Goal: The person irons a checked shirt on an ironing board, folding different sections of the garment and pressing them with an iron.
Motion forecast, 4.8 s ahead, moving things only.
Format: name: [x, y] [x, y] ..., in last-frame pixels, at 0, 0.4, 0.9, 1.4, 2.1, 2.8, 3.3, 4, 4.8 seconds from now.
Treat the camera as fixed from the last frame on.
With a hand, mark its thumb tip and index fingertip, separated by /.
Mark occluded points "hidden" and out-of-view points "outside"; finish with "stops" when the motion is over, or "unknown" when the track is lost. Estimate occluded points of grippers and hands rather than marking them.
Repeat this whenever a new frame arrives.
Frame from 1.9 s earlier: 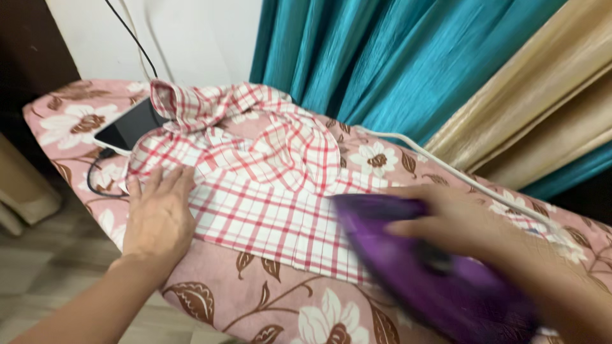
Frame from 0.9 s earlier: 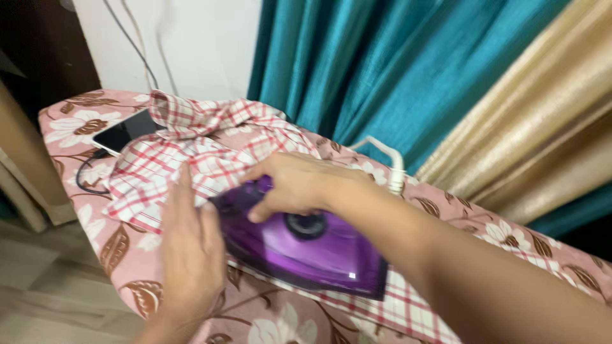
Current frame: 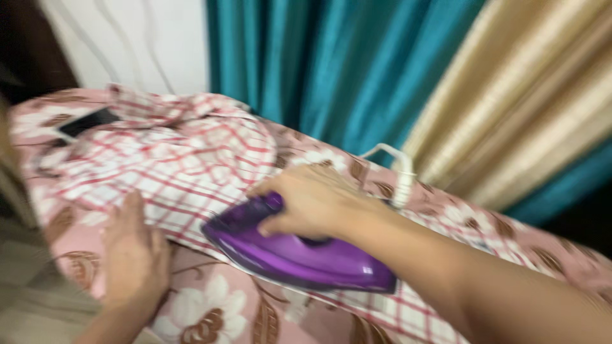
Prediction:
purple iron: [301, 250] [176, 187] [210, 214] [580, 327] outside hidden hidden outside outside
red and white checked shirt: [215, 186] [215, 186] [215, 186] [215, 186] [215, 186] [348, 205] [198, 170] [288, 220] [279, 224]
left hand: [156, 232]/[134, 195] [93, 210]/[80, 181] [166, 192]/[148, 169] [304, 226]/[301, 186] [446, 285]/[444, 244] [316, 223]/[323, 215] [164, 188]/[177, 179] [159, 175]/[161, 188] [151, 187]/[149, 200]
right hand: [270, 235]/[257, 198] [165, 187]/[153, 162] [202, 199]/[209, 177] [553, 274]/[556, 241] outside [314, 133]/[317, 109] [396, 101]/[386, 98] [508, 264]/[500, 250] [556, 330]/[509, 332]

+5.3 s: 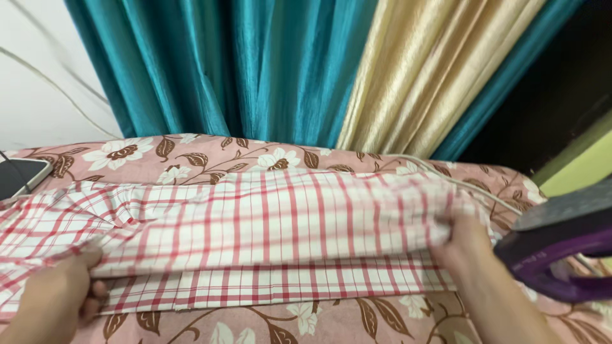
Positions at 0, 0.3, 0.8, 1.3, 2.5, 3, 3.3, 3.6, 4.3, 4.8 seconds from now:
purple iron: [564, 244] [564, 244] [564, 244] [564, 244] hidden [247, 255] outside outside [377, 245] [218, 208]
red and white checked shirt: [258, 234] [268, 232] [266, 228] [266, 228] [266, 228] [199, 256] [190, 247] [224, 233] stops
left hand: [97, 251]/[95, 273] [101, 258]/[96, 281] [181, 216]/[168, 211] [205, 213]/[186, 184] [298, 274]/[289, 236] [28, 292]/[18, 268] [9, 285]/[1, 281] [12, 261]/[13, 247] [140, 233]/[121, 202] [107, 270]/[78, 236]
right hand: [440, 210]/[440, 193] [476, 210]/[481, 205] [403, 239]/[420, 206] [362, 203]/[384, 190] unknown

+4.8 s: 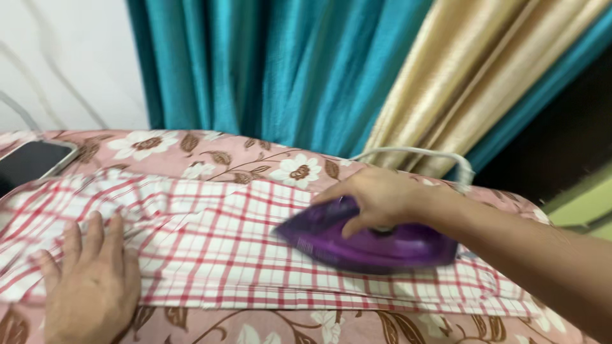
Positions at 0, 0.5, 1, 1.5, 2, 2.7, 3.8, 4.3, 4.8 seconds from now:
purple iron: [371, 239] [229, 236] [348, 257] [488, 304] [422, 266] [233, 268] [489, 282] [253, 247] [279, 245]
red and white checked shirt: [244, 244] [244, 244] [244, 244] [244, 244] [244, 244] [244, 244] [244, 244] [231, 291] [183, 260]
left hand: [133, 256]/[112, 217] [93, 255]/[76, 220] [219, 216]/[214, 185] [227, 220]/[224, 187] [118, 244]/[98, 201] [121, 223]/[94, 179] [184, 252]/[184, 219] [65, 275]/[12, 258] [16, 297]/outside
right hand: [347, 238]/[316, 202] [218, 236]/[178, 203] [325, 229]/[325, 197] [460, 290]/[432, 235] [386, 253]/[365, 204] [198, 241]/[199, 206] [453, 274]/[418, 225] [229, 247]/[182, 208] [248, 230]/[224, 183]

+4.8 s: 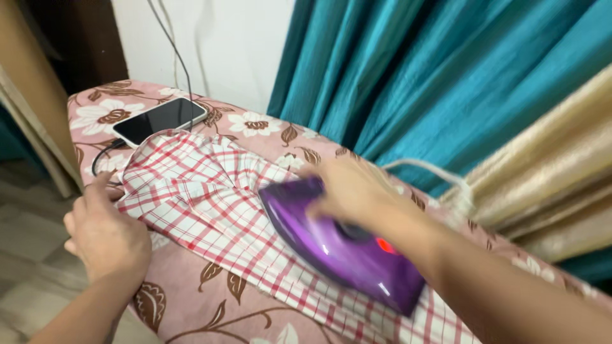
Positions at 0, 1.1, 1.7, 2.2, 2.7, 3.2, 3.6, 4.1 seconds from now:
purple iron: [342, 244] outside [458, 288] [355, 253] [321, 244] [343, 294] outside [550, 333]
red and white checked shirt: [253, 229] [359, 251] stops
left hand: [125, 217]/[111, 173] [279, 225]/[282, 197] [229, 242]/[223, 209] [219, 232]/[209, 201] [196, 214]/[161, 181] [283, 188]/[273, 159] [321, 233]/[320, 197] [274, 250]/[276, 229]
right hand: [314, 221]/[302, 173] outside/[568, 315] [426, 266]/[400, 218] [328, 243]/[294, 199] [289, 236]/[256, 194] [315, 260]/[307, 215] [577, 339]/[573, 297] [504, 291]/[489, 243]

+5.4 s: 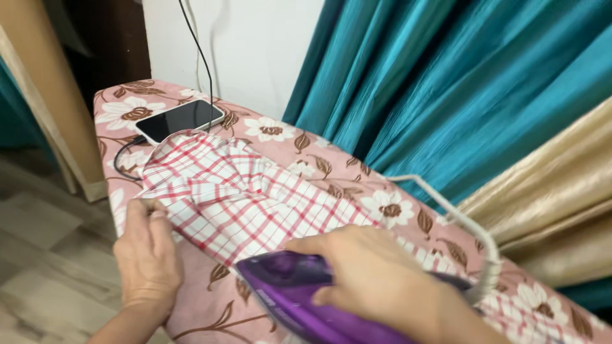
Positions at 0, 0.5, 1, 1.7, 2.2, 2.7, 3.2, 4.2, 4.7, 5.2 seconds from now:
purple iron: [339, 306] outside outside [397, 299] outside [493, 340] [334, 270] outside outside [539, 343]
red and white checked shirt: [287, 215] [321, 253] [321, 253] [321, 253] [321, 253] [321, 253] [231, 187] [318, 252] stops
left hand: [149, 214]/[154, 212] [315, 223]/[318, 207] [319, 241]/[319, 220] [360, 235]/[346, 198] [361, 260]/[347, 223] [165, 255]/[121, 253] [139, 217]/[134, 232] [288, 238]/[295, 223] [291, 249]/[296, 227] [303, 274]/[293, 229]
right hand: [313, 299]/[279, 242] [426, 305]/[417, 254] outside/[552, 306] [369, 253]/[367, 227] outside/[586, 290] [468, 335]/[418, 276] [304, 263]/[259, 220] [561, 339]/[556, 292] [569, 329]/[552, 276] [507, 321]/[471, 260]

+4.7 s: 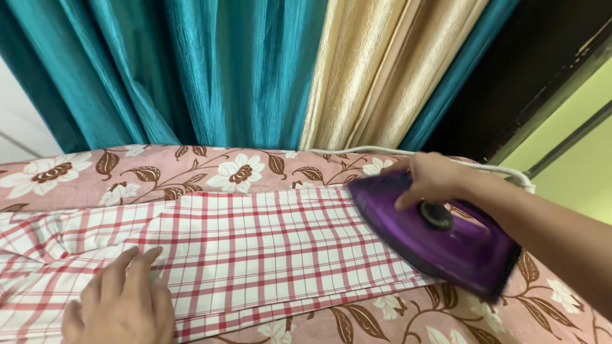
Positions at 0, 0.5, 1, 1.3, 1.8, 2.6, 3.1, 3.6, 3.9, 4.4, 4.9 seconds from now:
purple iron: [435, 229] [383, 242] [289, 273] [279, 269] [449, 238] [175, 280] [297, 287] [448, 256] [418, 231] [162, 317] [383, 273]
left hand: [156, 286]/[152, 260] [167, 309]/[133, 272] [148, 316]/[103, 277] [143, 319]/[94, 281] [161, 308]/[118, 272] outside [143, 285]/[123, 246] [168, 298]/[139, 261] [109, 336]/[64, 313] outside [156, 324]/[134, 279]
right hand: [403, 215]/[386, 179] [358, 238]/[322, 201] [246, 266]/[222, 227] [245, 248]/[236, 214] [411, 229]/[385, 191] [134, 292]/[69, 263] [254, 275]/[234, 236] [418, 244]/[390, 203] [380, 217]/[360, 180] [112, 336]/[43, 296] [338, 254]/[316, 211]

